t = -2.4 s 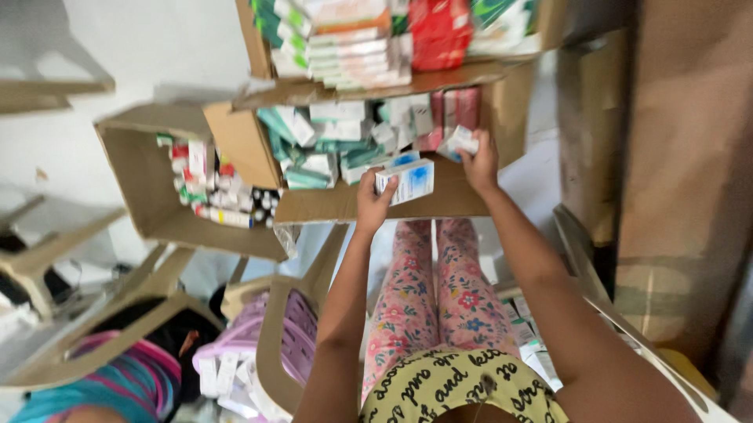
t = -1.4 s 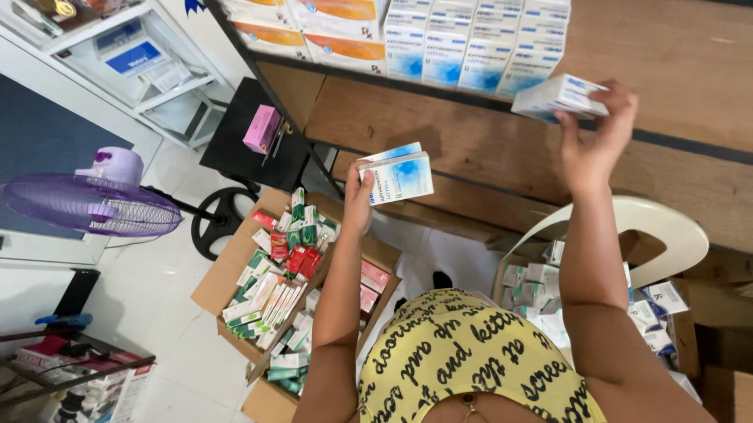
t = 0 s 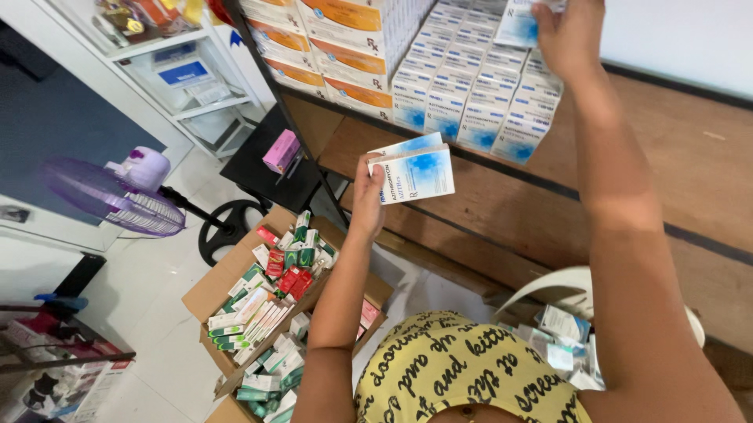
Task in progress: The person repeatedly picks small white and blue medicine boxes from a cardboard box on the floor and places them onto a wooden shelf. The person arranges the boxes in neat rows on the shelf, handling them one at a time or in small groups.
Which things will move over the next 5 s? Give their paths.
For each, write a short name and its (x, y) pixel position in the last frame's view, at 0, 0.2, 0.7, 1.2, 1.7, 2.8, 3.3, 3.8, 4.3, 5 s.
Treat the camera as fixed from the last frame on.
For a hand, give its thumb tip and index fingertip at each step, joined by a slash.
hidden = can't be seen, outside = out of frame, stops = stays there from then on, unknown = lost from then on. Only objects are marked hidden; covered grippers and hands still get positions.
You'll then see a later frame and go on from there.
white and blue medicine box: (521, 22) outside outside outside outside hidden hidden hidden hidden hidden
white and blue medicine box: (414, 175) (405, 172) (392, 162) (429, 113) (506, 20) outside (511, 1) outside stops
white and blue medicine box: (407, 147) (395, 144) (382, 136) (416, 82) (584, 22) outside outside outside outside outside
left hand: (375, 166)/(385, 160) (365, 165)/(373, 158) (351, 158)/(363, 153) (391, 109)/(394, 101) (491, 31)/outside (503, 3)/outside (515, 18)/outside (513, 16)/outside (508, 9)/outside (500, 12)/outside
right hand: (537, 9)/outside outside outside (467, 74)/(470, 40) (574, 41)/(604, 10) outside outside (558, 0)/outside (568, 4)/outside (570, 11)/outside

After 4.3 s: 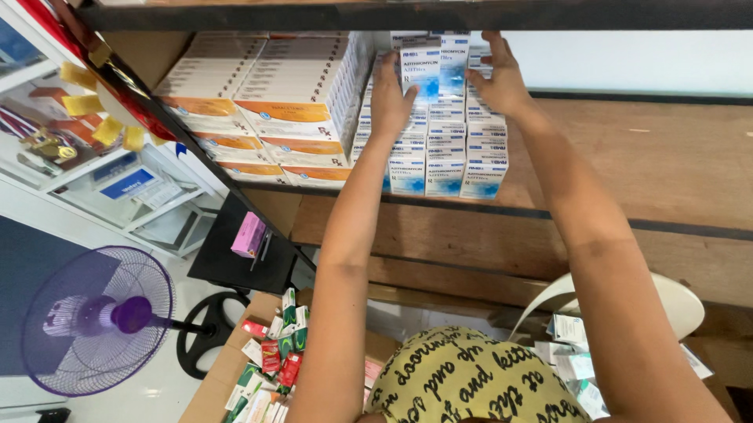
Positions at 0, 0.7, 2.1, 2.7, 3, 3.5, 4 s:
left hand: (416, 85)/(392, 49) (411, 97)/(381, 67) outside outside outside outside outside
right hand: (466, 73)/(484, 30) (471, 91)/(477, 64) outside outside/(289, 399) outside/(289, 397) outside/(293, 402) outside/(293, 407)

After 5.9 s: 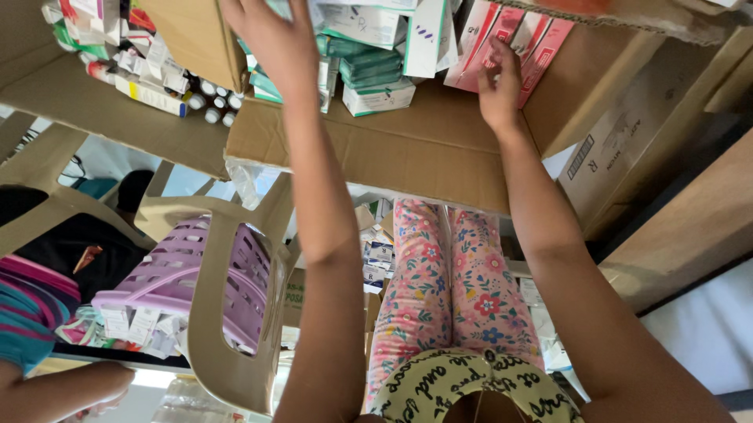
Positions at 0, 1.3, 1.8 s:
pink medicine boxes: (540, 53) (494, 71) (495, 66)
left hand: outside (485, 77)/(465, 85) (504, 101)/(471, 87)
right hand: (482, 66)/(495, 41) (497, 33)/(506, 7) (493, 31)/(524, 9)

